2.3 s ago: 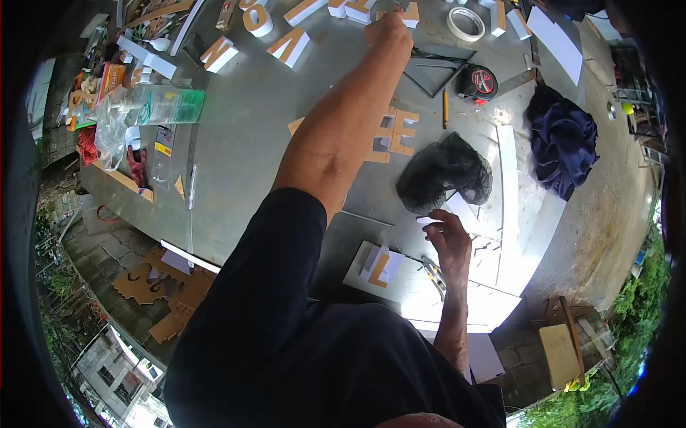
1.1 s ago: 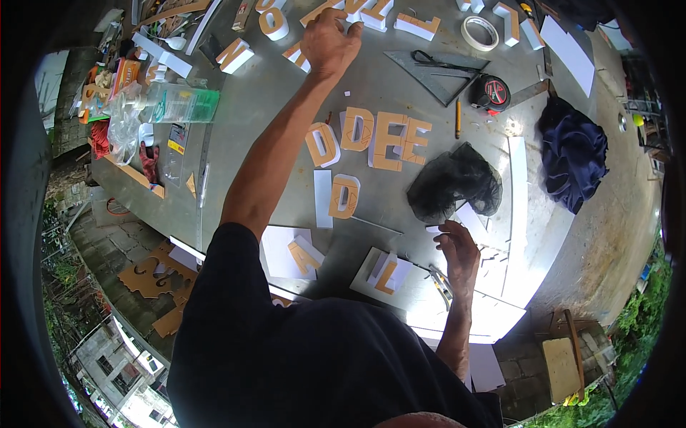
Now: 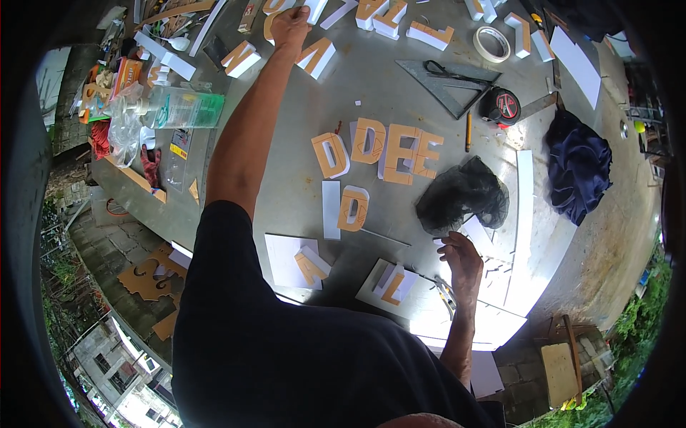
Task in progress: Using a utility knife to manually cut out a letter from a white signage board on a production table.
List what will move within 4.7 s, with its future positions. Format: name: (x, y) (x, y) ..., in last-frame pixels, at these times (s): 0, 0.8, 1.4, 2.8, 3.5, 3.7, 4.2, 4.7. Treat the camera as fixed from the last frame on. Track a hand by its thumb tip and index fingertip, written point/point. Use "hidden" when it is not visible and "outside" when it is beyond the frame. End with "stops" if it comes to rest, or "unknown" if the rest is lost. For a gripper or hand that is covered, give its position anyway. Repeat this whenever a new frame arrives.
brown-faced white block letter L: (314, 10) (299, 8) (314, 1) (345, 67) (381, 83) (385, 83) stops
yellow pencil: (468, 131) (468, 131) (468, 131) (468, 131) (478, 126) (455, 109) (387, 67) (390, 71)
left hand: (309, 7)/(306, 12) (281, 10)/(294, 9) (309, 12)/(298, 0) (315, 69)/(320, 52) (353, 73)/(364, 55) (354, 75)/(364, 59) (358, 77)/(365, 65) (358, 79)/(371, 66)
right hand: (448, 246)/(451, 233) (443, 247)/(446, 234) (444, 248)/(445, 235) (466, 217)/(469, 206) (476, 132)/(480, 125) (456, 118)/(446, 100) (390, 65)/(381, 66) (385, 74)/(378, 73)

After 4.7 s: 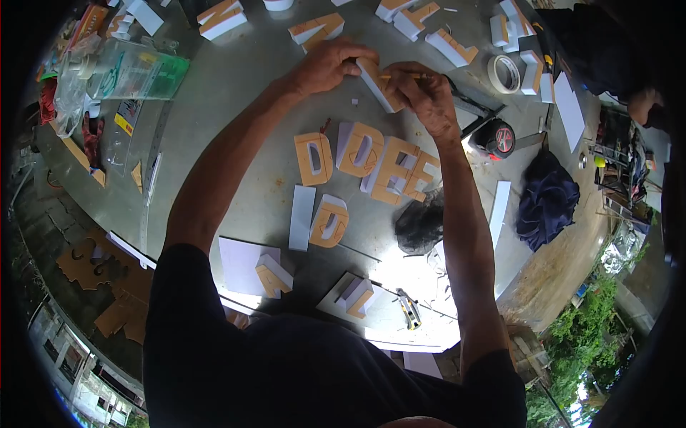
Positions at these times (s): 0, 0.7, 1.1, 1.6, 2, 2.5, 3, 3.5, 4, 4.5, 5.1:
brown-faced white block letter L: (378, 86) (377, 84) (380, 89) (370, 42) (359, 3) (382, 80) (381, 83) (385, 85) (365, 37) outside outside
yellow pencil: (405, 76) (405, 73) (425, 63) (473, 107) (462, 110) (422, 79) (407, 62) (425, 62) (498, 161) (489, 187) (491, 206)
left hand: (352, 69)/(371, 58) (350, 68)/(371, 56) (354, 73)/(372, 59) outside outside (360, 55)/(378, 47) (372, 61)/(384, 60) (369, 59)/(384, 56) outside outside outside
right hand: (394, 76)/(385, 72) (393, 74)/(383, 70) (426, 67)/(411, 61) (473, 107)/(458, 94) (479, 110)/(454, 100) (407, 78)/(400, 76) (397, 67)/(390, 64) (408, 67)/(399, 67) (497, 159)/(488, 151) (484, 182)/(478, 174) (485, 200)/(479, 193)

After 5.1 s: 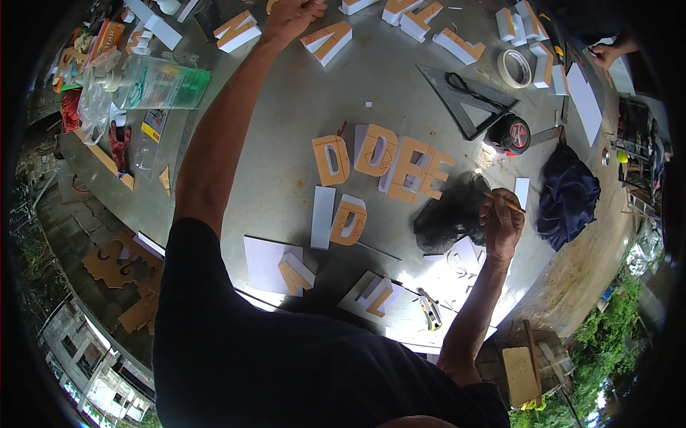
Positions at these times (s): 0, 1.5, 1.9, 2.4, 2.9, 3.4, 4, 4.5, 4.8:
brown-faced white block letter L: (542, 64) (542, 64) (542, 64) (542, 64) (542, 64) (542, 64) (553, 82) (561, 87) (562, 87)
yellow pencil: (507, 203) (508, 205) (498, 210) (499, 218) stops
left hand: (323, 5)/outside (257, 71)/(254, 53) (280, 166)/(277, 147) (352, 273)/(352, 263) (353, 278)/(355, 266) (358, 281)/(362, 270) stops
right hand: (503, 199)/(497, 192) (484, 207)/(507, 196) (487, 212)/(501, 202) (474, 261)/(473, 256) (500, 217)/(497, 212) (532, 92)/(543, 93) (558, 91)/(547, 85) (556, 103)/(561, 97) (556, 108)/(568, 99)

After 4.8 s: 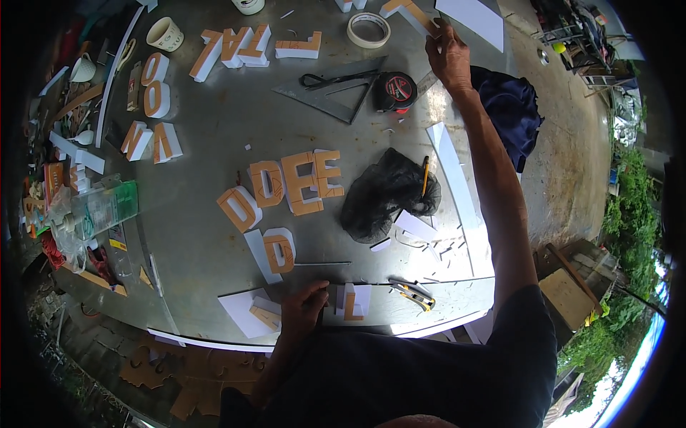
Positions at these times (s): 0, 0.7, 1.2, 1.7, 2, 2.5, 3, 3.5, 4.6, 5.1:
brown-faced white block letter L: (412, 14) (406, 19) (405, 25) (413, 32) (420, 35) (430, 39) (421, 25) hidden outside (461, 18)
left hand: (323, 295)/(326, 284) (328, 296)/(329, 285) (329, 297)/(330, 285) (332, 314)/(332, 301) (284, 303)/(282, 291) (187, 223)/(177, 213) (187, 219)/(178, 210) (192, 211)/(182, 203) stops
right hand: (429, 37)/(436, 20) (433, 42)/(438, 28) (433, 44)/(437, 35) (431, 48)/(436, 39) (430, 49)/(439, 39) (446, 55)/(443, 53) (442, 40)/(437, 37) outside (504, 22)/(492, 16) (477, 41)/(466, 37)

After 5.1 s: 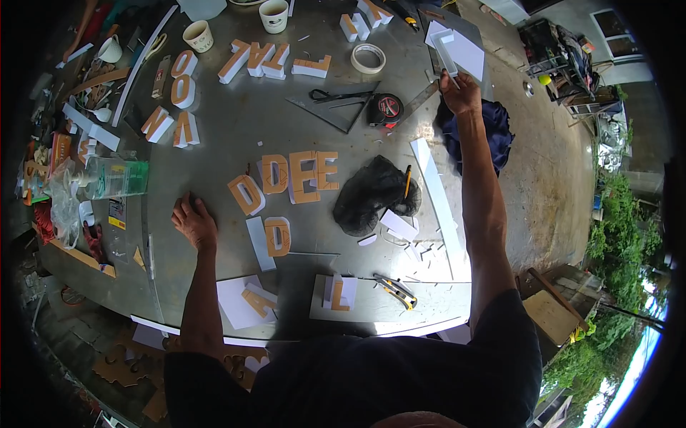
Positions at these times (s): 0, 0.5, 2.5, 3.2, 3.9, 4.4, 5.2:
brown-faced white block letter L: (445, 51) (415, 63) (420, 75) (420, 75) (424, 61) (240, 310) (225, 302)
left hand: (197, 201)/(186, 192) (195, 203)/(183, 195) (197, 189)/(190, 184) (233, 315)/(215, 306) (232, 318)/(221, 311) (213, 315)/(214, 298) (212, 298)/(216, 290)
right hand: (458, 71)/(449, 68) (428, 79)/(437, 74) (357, 275)/(356, 263) (426, 149)/(426, 139) (438, 77)/(434, 80) (256, 272)/(244, 274) (246, 310)/(246, 304)

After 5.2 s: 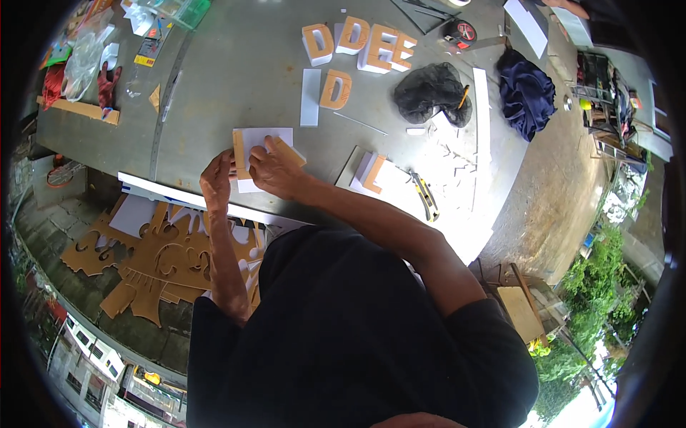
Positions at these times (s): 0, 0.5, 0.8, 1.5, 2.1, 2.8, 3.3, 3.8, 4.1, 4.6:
brown-faced white block letter L: (241, 156) (476, 23) (496, 42) (495, 27) stops
left hand: (224, 154)/(230, 149) (221, 163)/(221, 155) (212, 155)/(203, 146) (202, 130)/(185, 126) (202, 130)/(185, 127) (207, 122)/(190, 118) (215, 139)/(198, 127) (252, 172)/(230, 147) (267, 187)/(244, 147) (255, 159)/(234, 130)
right hand: (259, 173)/(261, 167) (461, 34)/(471, 35) (488, 48)/(494, 48) outside outside (458, 27)/(465, 17) (372, 190)/(373, 179) (356, 189)/(359, 177) (348, 162)/(350, 151) (365, 154)/(369, 143)

